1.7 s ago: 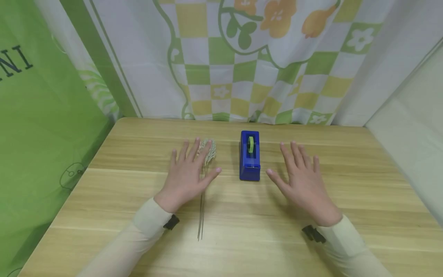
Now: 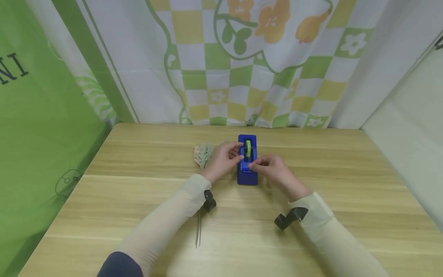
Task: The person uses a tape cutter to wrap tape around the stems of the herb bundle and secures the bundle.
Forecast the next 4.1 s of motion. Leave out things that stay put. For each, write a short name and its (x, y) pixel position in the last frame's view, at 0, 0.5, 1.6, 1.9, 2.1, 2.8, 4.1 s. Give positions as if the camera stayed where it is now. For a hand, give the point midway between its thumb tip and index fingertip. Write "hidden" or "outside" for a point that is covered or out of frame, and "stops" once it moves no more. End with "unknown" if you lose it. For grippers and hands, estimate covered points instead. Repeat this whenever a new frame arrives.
right hand: (253, 167) (253, 165) (252, 164) (252, 167) (252, 169) (252, 177) (253, 191)

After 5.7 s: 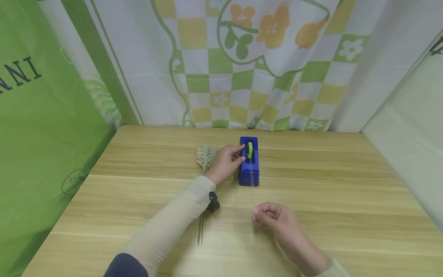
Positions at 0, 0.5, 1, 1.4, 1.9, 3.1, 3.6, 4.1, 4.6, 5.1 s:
dried herb bundle with green and pink heads: (205, 168) (205, 168) (205, 168) (205, 168) (205, 168) (210, 173) (205, 160) (205, 158) (200, 164) (197, 196)
left hand: (248, 151) (248, 151) (248, 151) (248, 151) (230, 152) (200, 194) (197, 175) (192, 171) (184, 178) (176, 204)
right hand: (255, 212) (256, 219) (257, 225) (257, 226) (257, 225) (259, 225) (259, 225) stops

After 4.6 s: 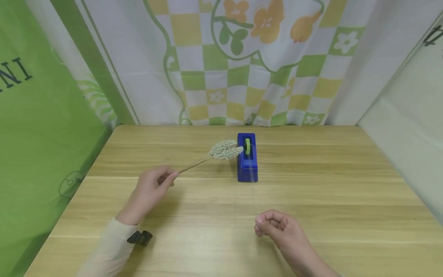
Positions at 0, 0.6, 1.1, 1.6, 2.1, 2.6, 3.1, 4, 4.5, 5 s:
dried herb bundle with green and pink heads: (198, 162) (197, 194) (237, 200) (272, 198) (287, 201) (289, 204) (288, 205) (286, 206) (284, 206) (283, 204)
left hand: (181, 176) (175, 202) (207, 207) (236, 203) (252, 205) (255, 209) (255, 208) stops
right hand: (258, 219) (258, 218) (255, 215) (254, 215) (258, 217) (259, 218) (258, 215) (256, 211) (256, 211) (251, 236)

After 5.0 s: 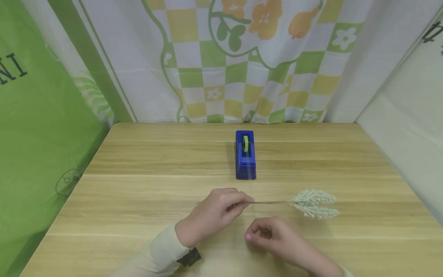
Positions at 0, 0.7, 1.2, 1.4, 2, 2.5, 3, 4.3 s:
dried herb bundle with green and pink heads: (278, 202) (303, 204) (303, 205) (302, 204) (304, 204) (305, 204) (308, 208) (304, 207)
right hand: (249, 234) (256, 201) (255, 201) (254, 202) (257, 201) (260, 204) stops

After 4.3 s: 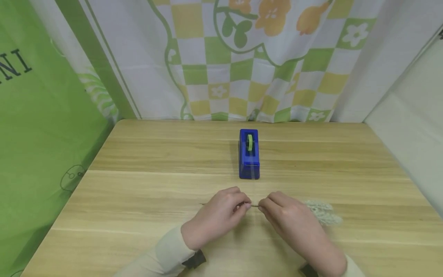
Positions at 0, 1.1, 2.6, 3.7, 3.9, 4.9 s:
dried herb bundle with green and pink heads: (309, 209) (306, 204) (306, 204) (306, 203) (305, 202) (302, 198)

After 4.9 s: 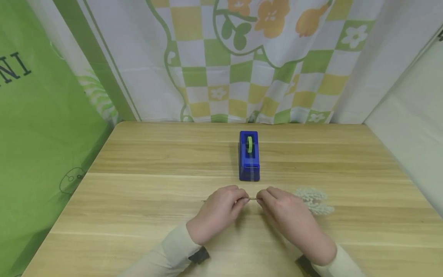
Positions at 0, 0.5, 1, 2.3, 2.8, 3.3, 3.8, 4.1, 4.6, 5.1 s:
dried herb bundle with green and pink heads: (302, 200) (302, 197) (303, 197) (303, 198) (301, 193) (303, 195) (304, 195) (302, 195) (301, 193) (299, 191)
left hand: (251, 200) (251, 199) (251, 199) (251, 194) (251, 194) (250, 192) (251, 192) (251, 190) stops
right hand: (260, 199) (263, 199) (262, 199) (262, 195) (261, 195) (261, 192) (262, 192) (261, 191) stops

